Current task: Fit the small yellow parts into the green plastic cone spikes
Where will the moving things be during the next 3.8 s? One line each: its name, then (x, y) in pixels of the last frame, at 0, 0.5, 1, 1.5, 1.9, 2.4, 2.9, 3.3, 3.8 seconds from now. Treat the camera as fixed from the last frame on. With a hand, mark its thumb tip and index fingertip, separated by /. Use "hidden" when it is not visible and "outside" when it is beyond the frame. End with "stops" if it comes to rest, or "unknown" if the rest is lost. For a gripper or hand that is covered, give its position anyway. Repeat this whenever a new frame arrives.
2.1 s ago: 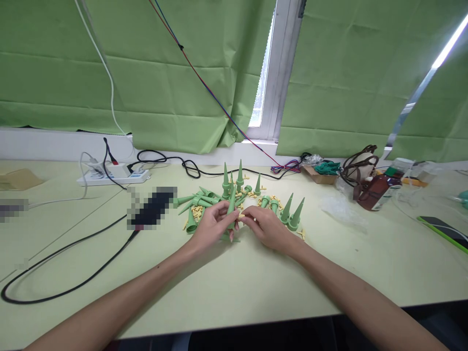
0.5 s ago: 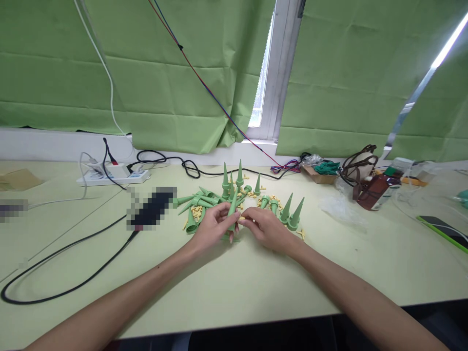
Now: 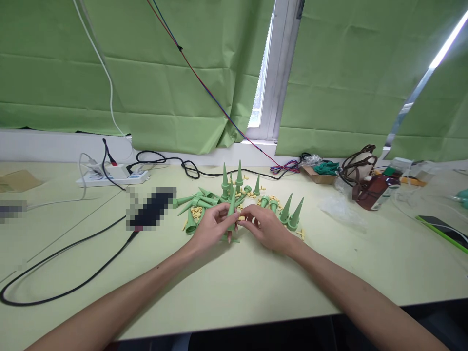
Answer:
green plastic cone spike: (231, 209) (232, 210) (232, 211) (233, 213) (231, 219) (232, 220) stops
left hand: (243, 215)/(239, 219) (243, 216)/(240, 219) (244, 217)/(241, 221) (242, 217)/(238, 222) (238, 219)/(243, 217) stops

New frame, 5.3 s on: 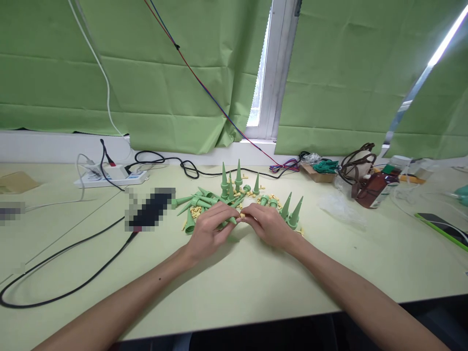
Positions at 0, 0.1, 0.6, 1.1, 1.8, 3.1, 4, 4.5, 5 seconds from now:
right hand: (243, 218)/(242, 219) (244, 218)/(240, 216) (244, 217)/(242, 217) (244, 218)/(243, 221) (243, 221)/(243, 223) (244, 222)/(247, 227) (245, 222)/(248, 229) (244, 222)/(246, 227) (244, 216)/(240, 213)

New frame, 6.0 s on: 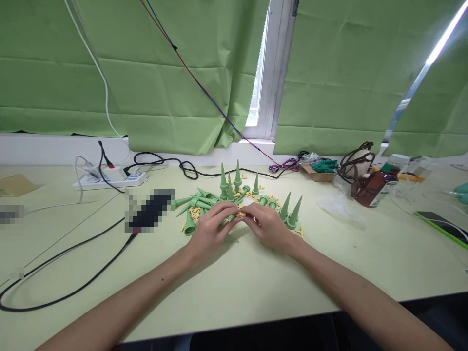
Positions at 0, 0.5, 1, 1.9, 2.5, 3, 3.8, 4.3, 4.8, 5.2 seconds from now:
green plastic cone spike: (230, 218) (231, 218) (231, 221) (231, 223) (235, 220) (238, 218) (242, 217) (242, 219) (242, 224) (243, 225)
small yellow part: (241, 214) (238, 221) (234, 230) (233, 232) hidden hidden hidden hidden hidden hidden
left hand: (237, 218)/(242, 213) (230, 204)/(242, 209) (234, 205)/(246, 214) (235, 206)/(246, 218) (234, 209)/(240, 214) (240, 221)/(249, 207) (237, 216)/(242, 213) (237, 218)/(242, 214) (237, 219)/(242, 213) (234, 216)/(238, 217)
right hand: (244, 217)/(239, 216) (240, 224)/(235, 222) (235, 230)/(238, 236) (236, 231)/(239, 239) (233, 225)/(238, 221) (239, 226)/(241, 230) (241, 220)/(248, 228) (242, 219)/(247, 226) (243, 218)/(245, 226) (243, 211)/(250, 222)

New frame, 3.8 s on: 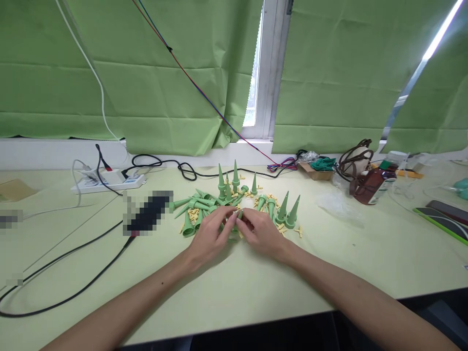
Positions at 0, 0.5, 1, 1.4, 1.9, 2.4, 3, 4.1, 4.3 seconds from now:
green plastic cone spike: (240, 217) (240, 219) (240, 225) (241, 226) (248, 189) (255, 167) (256, 177) stops
left hand: (235, 217)/(240, 213) (234, 219)/(240, 215) (234, 220)/(240, 214) (232, 217)/(235, 218) (233, 220)/(235, 226) (237, 224)/(239, 230) (240, 226)/(241, 233) (240, 230)/(243, 235) (240, 231)/(243, 236)
right hand: (238, 220)/(246, 229) (240, 220)/(245, 227) (240, 219)/(243, 226) (241, 212)/(248, 222) (249, 179)/(249, 185) (256, 153)/(255, 156) (255, 166)/(256, 169) (253, 197)/(245, 195) (252, 196)/(243, 193)

